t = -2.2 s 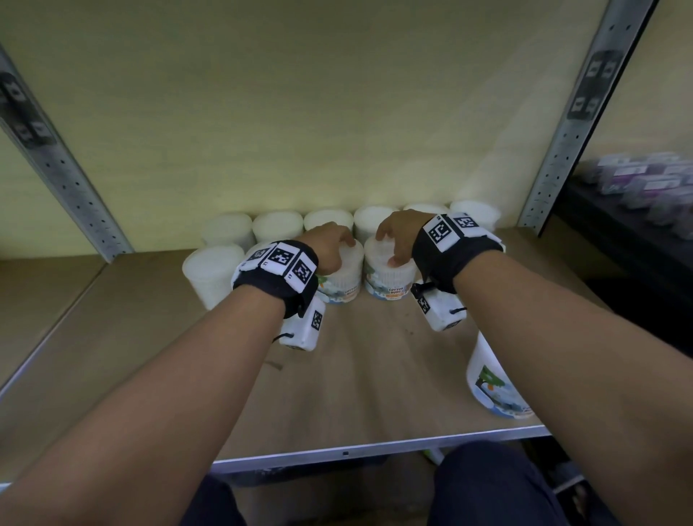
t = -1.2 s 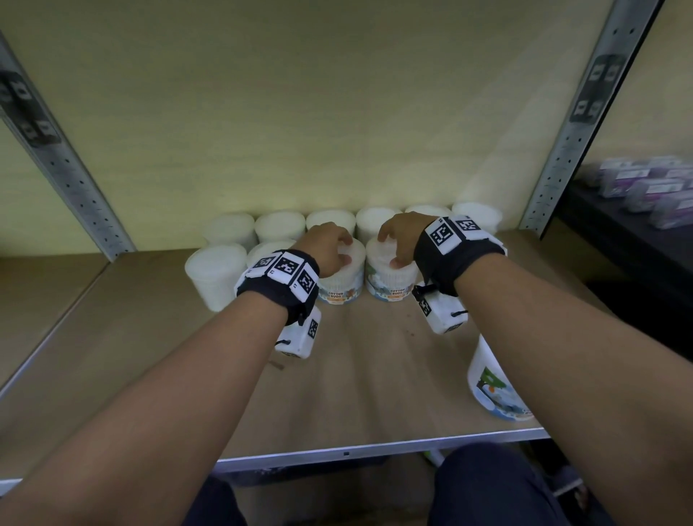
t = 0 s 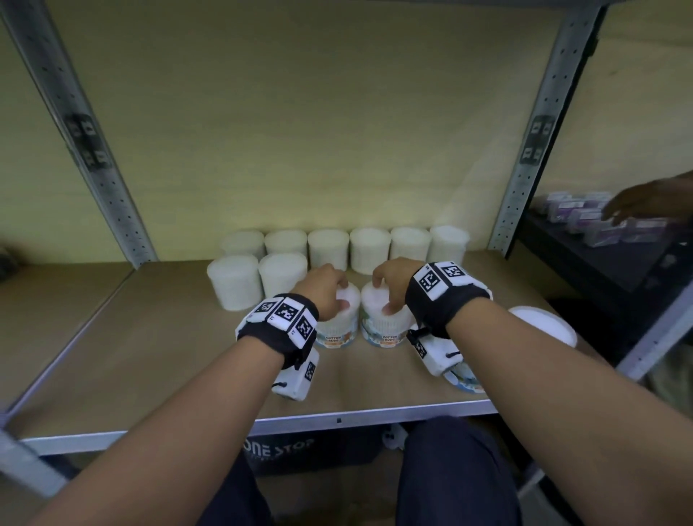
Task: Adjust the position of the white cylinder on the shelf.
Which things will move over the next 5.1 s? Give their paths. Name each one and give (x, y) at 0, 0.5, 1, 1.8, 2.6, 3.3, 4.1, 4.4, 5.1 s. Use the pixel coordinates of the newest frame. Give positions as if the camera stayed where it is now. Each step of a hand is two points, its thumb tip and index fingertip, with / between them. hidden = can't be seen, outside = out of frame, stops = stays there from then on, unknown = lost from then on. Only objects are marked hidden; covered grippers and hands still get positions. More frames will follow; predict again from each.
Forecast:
white cotton swab tub: (338, 318) (345, 361) (355, 367) (355, 356) stops
white cotton swab tub: (386, 317) (404, 359) (415, 364) (405, 368) stops
left hand: (347, 301)/(344, 283) (360, 342)/(355, 320) (371, 350)/(366, 326) (355, 327)/(353, 306) (237, 269)/(233, 255) (246, 269)/(242, 255) stops
right hand: (383, 313)/(378, 283) (406, 359)/(393, 321) (420, 362)/(403, 324) (399, 330)/(391, 305) (274, 259)/(281, 244) (277, 272)/(276, 251) (266, 273)/(279, 248) (288, 275)/(268, 256) (270, 274)/(280, 251)

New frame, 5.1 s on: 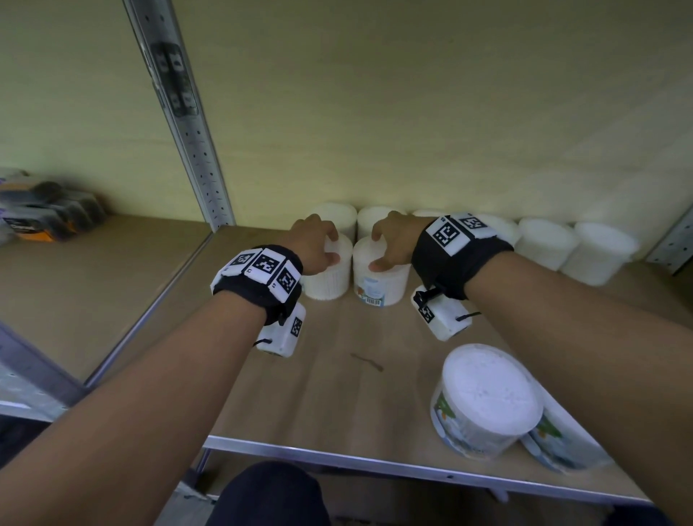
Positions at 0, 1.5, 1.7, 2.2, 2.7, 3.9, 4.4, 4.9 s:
white cotton swab tub: (327, 269) (327, 269) (327, 269) (328, 270) (325, 269) (324, 273) (325, 274) (302, 321)
white cotton swab tub: (380, 273) (380, 276) (381, 276) (381, 275) (381, 276) (381, 276) (381, 280) (370, 328)
left hand: (338, 255)/(334, 236) (337, 255)/(333, 236) (338, 254)/(333, 236) (348, 251)/(326, 236) (321, 257)/(337, 235) (336, 260)/(333, 236) (339, 259)/(329, 233) (319, 306)/(308, 272)
right hand: (369, 265)/(380, 236) (385, 269)/(369, 230) (384, 269)/(370, 231) (382, 270)/(369, 231) (383, 269)/(369, 233) (382, 273)/(367, 234) (386, 273)/(371, 236) (371, 332)/(355, 283)

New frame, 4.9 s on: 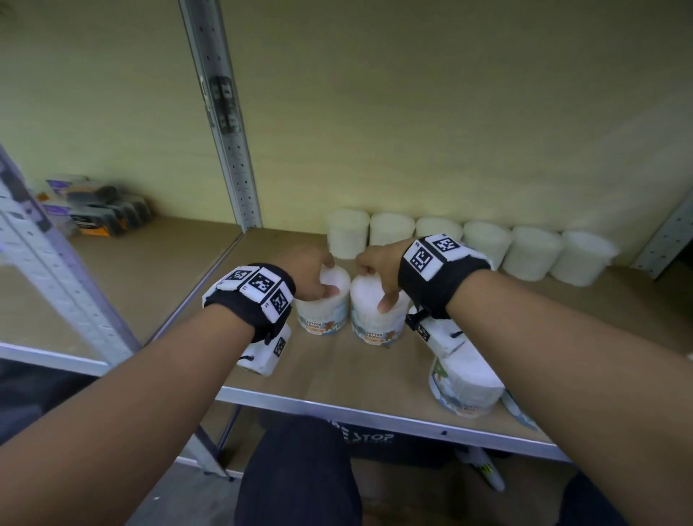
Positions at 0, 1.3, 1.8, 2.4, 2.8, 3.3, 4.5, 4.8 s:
white cotton swab tub: (323, 303) (330, 353) (337, 365) hidden hidden hidden hidden hidden
white cotton swab tub: (379, 310) (398, 359) (394, 360) hidden hidden hidden hidden hidden
left hand: (337, 289)/(328, 263) (358, 322)/(354, 301) (468, 255)/(464, 239) (553, 235)/(544, 220) (555, 244)/(539, 226) stops
right hand: (381, 310)/(367, 272) (403, 353)/(378, 305) (532, 264)/(530, 252) (602, 238)/(611, 233) (576, 242)/(594, 233) (597, 252)/(587, 234) (584, 243)/(601, 235) (587, 247)/(593, 233)

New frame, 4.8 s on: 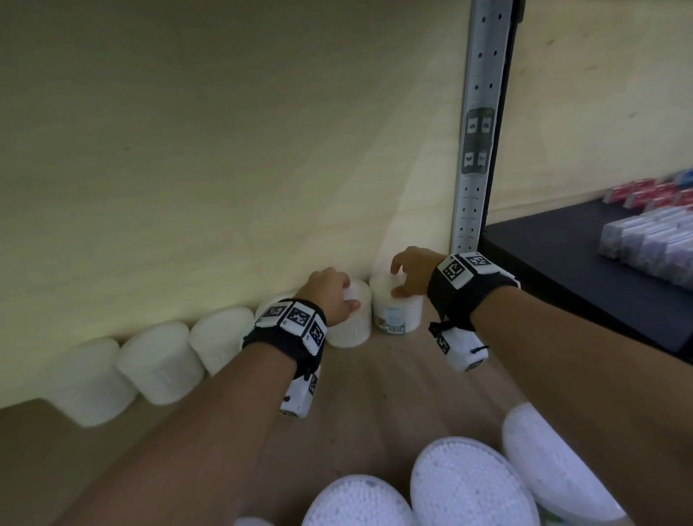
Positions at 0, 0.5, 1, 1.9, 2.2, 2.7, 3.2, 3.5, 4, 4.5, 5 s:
left hand: (357, 300)/(344, 281) (358, 301)/(343, 282) (358, 300)/(343, 282) (359, 300)/(344, 283) (359, 300)/(343, 282) (355, 301)/(346, 281) (348, 285)/(348, 270) (360, 295)/(338, 284) (346, 292)/(343, 272) (351, 299)/(346, 280) (362, 292)/(341, 281)
right hand: (391, 291)/(395, 269) (397, 274)/(393, 266) (395, 289)/(387, 271) (400, 292)/(384, 271) (396, 294)/(382, 273) stops

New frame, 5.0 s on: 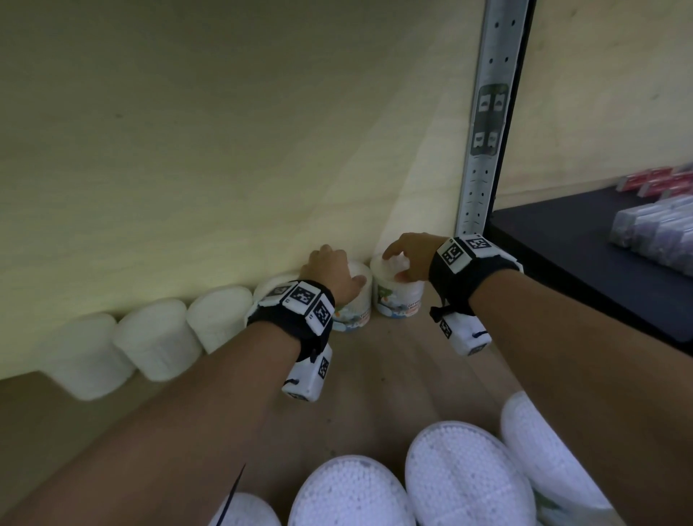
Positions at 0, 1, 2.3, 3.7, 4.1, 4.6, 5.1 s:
white cotton swab tub: (350, 299) (353, 313) (421, 411) (387, 407) stops
white cotton swab tub: (397, 287) (408, 302) (489, 378) hidden hidden hidden hidden
white cotton swab tub: (220, 314) (220, 314) (220, 314) (224, 328) stops
white cotton swab tub: (269, 286) (269, 286) (269, 286) (259, 318) stops
left hand: (363, 275)/(342, 263) (364, 302)/(361, 277) (439, 406)/(427, 357) (226, 315)/(227, 295) stops
right hand: (394, 278)/(385, 256) (403, 293)/(396, 266) (482, 379)/(462, 330) (271, 305)/(279, 278) (293, 304)/(273, 287) (272, 305)/(287, 275) (271, 291)/(280, 276)

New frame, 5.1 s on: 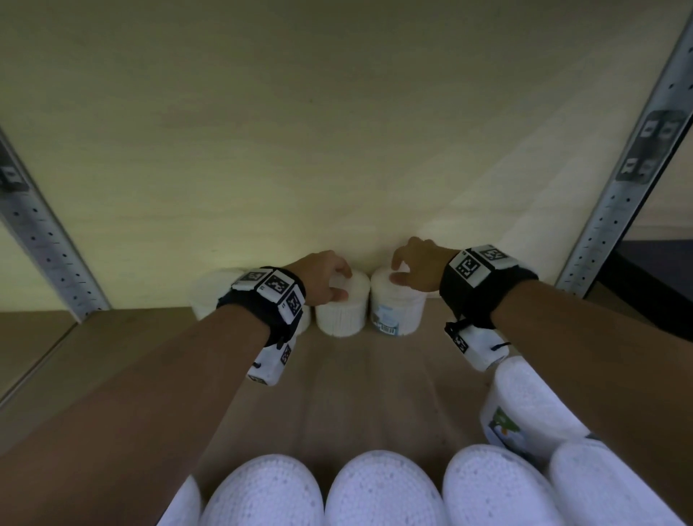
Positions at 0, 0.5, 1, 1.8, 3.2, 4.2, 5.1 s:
white cotton swab tub: (342, 305) (341, 304) (342, 304) (342, 305) (343, 305) (345, 306) (364, 400)
white cotton swab tub: (397, 303) (396, 303) (397, 303) (398, 305) (399, 304) (399, 304) (439, 394)
left hand: (347, 294)/(349, 273) (347, 293)/(348, 272) (346, 294)/(349, 274) (345, 294)/(349, 274) (335, 284)/(352, 272) (348, 295)/(352, 275) (370, 383)/(372, 342)
right hand: (390, 279)/(394, 267) (401, 295)/(392, 271) (383, 290)/(403, 268) (406, 293)/(387, 268) (408, 294)/(387, 270) (408, 296)/(387, 270) (451, 377)/(420, 336)

